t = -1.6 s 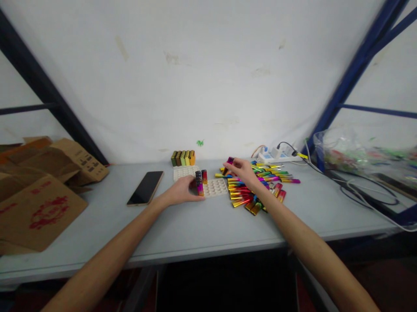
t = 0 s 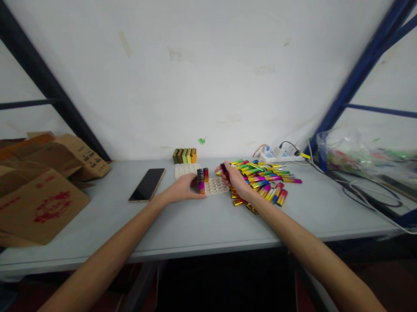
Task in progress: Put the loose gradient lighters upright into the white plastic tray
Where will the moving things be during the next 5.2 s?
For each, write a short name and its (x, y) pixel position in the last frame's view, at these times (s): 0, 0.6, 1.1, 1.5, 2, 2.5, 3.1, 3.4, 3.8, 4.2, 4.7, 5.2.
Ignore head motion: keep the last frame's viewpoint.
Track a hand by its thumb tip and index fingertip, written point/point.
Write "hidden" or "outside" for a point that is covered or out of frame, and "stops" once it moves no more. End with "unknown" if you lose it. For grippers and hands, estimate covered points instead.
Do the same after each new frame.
purple-gold gradient lighter: (224, 171) (212, 177) (208, 179) stops
red-gold gradient lighter: hidden hidden hidden hidden (232, 170) (233, 164) (224, 172) (222, 174) (227, 170) (226, 172) (217, 177) (209, 180)
right hand: (223, 161)/(218, 173) (211, 174)/(212, 175) (208, 176)/(208, 176) (209, 176)/(212, 175) (233, 173)/(235, 173) (233, 165)/(236, 164) (223, 163)/(220, 168) (220, 165)/(217, 171) (218, 166)/(226, 177) (220, 170)/(227, 177) (213, 173)/(215, 177) (209, 179)/(213, 183)

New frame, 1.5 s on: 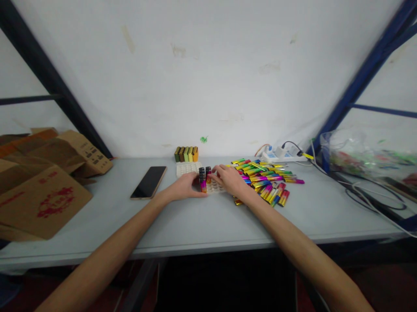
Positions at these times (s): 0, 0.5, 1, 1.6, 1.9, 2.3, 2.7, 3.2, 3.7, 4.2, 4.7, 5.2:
red-gold gradient lighter: hidden (233, 169) (235, 163) (226, 171) (224, 172) (229, 169) (228, 171) (219, 175) (211, 178) stops
right hand: (210, 174)/(213, 174) (235, 172)/(237, 172) (235, 164)/(237, 163) (225, 162)/(222, 167) (222, 164)/(219, 169) (220, 164)/(228, 176) (222, 169)/(229, 176) (215, 171)/(216, 176) (211, 178)/(214, 181) (208, 179)/(211, 178) (246, 164)/(243, 165) (250, 170)/(246, 168)

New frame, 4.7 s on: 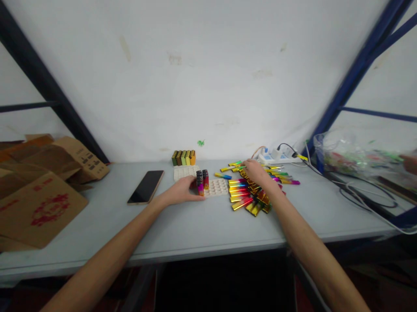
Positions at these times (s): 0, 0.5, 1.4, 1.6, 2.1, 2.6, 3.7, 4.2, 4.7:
green-gold gradient lighter: hidden hidden (240, 166) (236, 164) (226, 171) (225, 173) (215, 181) (208, 186) (207, 185)
right hand: (243, 167)/(240, 167) (247, 173)/(243, 170) (237, 167)/(238, 167) (233, 163)/(231, 165) (222, 165)/(224, 174) (218, 170)/(225, 181) (210, 177)/(217, 183) (206, 187)/(210, 186) (232, 169)/(233, 171)

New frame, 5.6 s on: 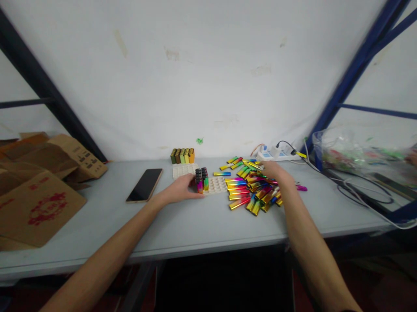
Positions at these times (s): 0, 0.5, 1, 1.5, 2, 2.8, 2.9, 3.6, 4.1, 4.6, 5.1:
red-gold gradient lighter: hidden (238, 197) (237, 194) (236, 191) (229, 167) (225, 171) (226, 173) (226, 171) (224, 171) (222, 172) (213, 181)
right hand: (260, 171)/(257, 166) (254, 170)/(253, 164) (241, 197)/(240, 193) (241, 195)/(240, 194) (231, 170)/(231, 169) (220, 166)/(223, 173) (223, 162)/(226, 176) (216, 168)/(227, 179) (219, 173)/(225, 181) (215, 170)/(221, 177) (211, 177)/(217, 184)

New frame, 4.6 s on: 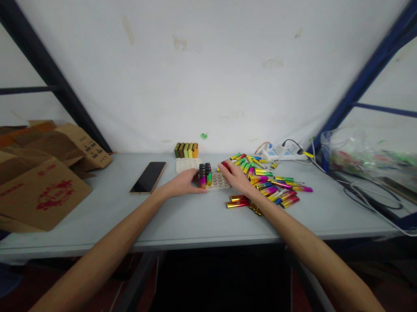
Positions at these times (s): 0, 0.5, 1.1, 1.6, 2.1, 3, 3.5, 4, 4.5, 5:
red-gold gradient lighter: (225, 168) (216, 177) (211, 180) stops
green-gold gradient lighter: hidden hidden hidden hidden hidden (236, 164) (235, 156) (242, 152) (232, 160) (232, 163)
right hand: (219, 165)/(224, 173) (214, 172)/(220, 180) (210, 182)/(213, 181) (216, 174)/(223, 179) (239, 164)/(236, 162) (235, 167)/(234, 164) (235, 155)/(234, 154) (243, 144)/(240, 150) (230, 153)/(225, 159) (226, 160)/(234, 170)

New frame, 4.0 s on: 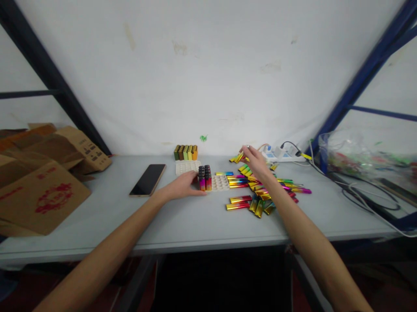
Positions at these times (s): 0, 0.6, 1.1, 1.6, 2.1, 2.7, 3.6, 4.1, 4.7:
green-gold gradient lighter: (242, 154) (231, 162) (231, 166) (227, 168) (220, 172) (215, 172) stops
right hand: (242, 147)/(240, 153) (229, 156)/(224, 161) (225, 162)/(234, 173) (225, 160)/(225, 168) (220, 168)/(223, 173) (215, 170)/(216, 172) (214, 174)/(211, 168) (236, 162)/(233, 157) (232, 170)/(230, 171)

